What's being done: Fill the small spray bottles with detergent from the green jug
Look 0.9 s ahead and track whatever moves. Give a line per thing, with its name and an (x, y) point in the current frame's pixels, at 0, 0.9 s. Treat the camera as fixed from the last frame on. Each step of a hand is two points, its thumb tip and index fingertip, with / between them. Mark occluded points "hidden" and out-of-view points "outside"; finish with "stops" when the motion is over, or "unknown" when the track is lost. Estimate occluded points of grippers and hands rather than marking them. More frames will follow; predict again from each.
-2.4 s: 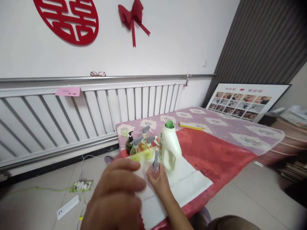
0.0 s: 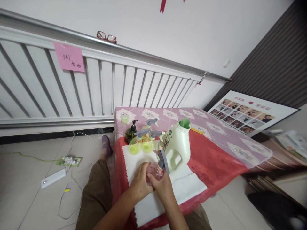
right hand: (151, 173)/(154, 162) (157, 182)/(166, 165)

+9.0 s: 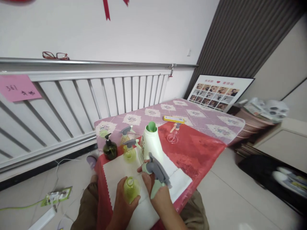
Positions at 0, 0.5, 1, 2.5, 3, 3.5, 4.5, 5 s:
pale green detergent jug: (153, 148) (153, 148) (153, 148) (154, 154) (156, 156) (154, 151) stops
yellow-green spray bottle: (131, 190) hidden hidden (134, 178) stops
grey and green spray head: (157, 172) (187, 151) (168, 158) stops
yellow-green spray bottle: (130, 154) (130, 154) (130, 154) (130, 154) (130, 154) (130, 154) (127, 150) (115, 159)
right hand: (142, 172)/(141, 163) (182, 154)/(180, 154) (171, 161)/(170, 156) (155, 165)/(156, 160) (155, 166)/(157, 163) (155, 164)/(156, 162) stops

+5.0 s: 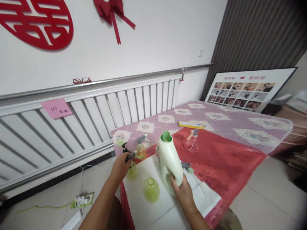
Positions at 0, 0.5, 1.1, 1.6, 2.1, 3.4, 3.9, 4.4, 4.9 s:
pale green detergent jug: (169, 163) (168, 163) (168, 163) (169, 165) (188, 180) hidden (182, 184) (184, 184) (186, 183)
yellow-green spray bottle: (151, 190) (151, 190) (152, 190) (151, 185) stops
left hand: (130, 160)/(131, 156) (129, 161)/(130, 155) (152, 207)/(144, 180) (153, 196)/(144, 176) (151, 193)/(143, 175) stops
right hand: (172, 176)/(174, 173) (172, 176)/(174, 172) (171, 176)/(174, 173) (171, 169)/(173, 167) (198, 175)/(199, 171) unknown

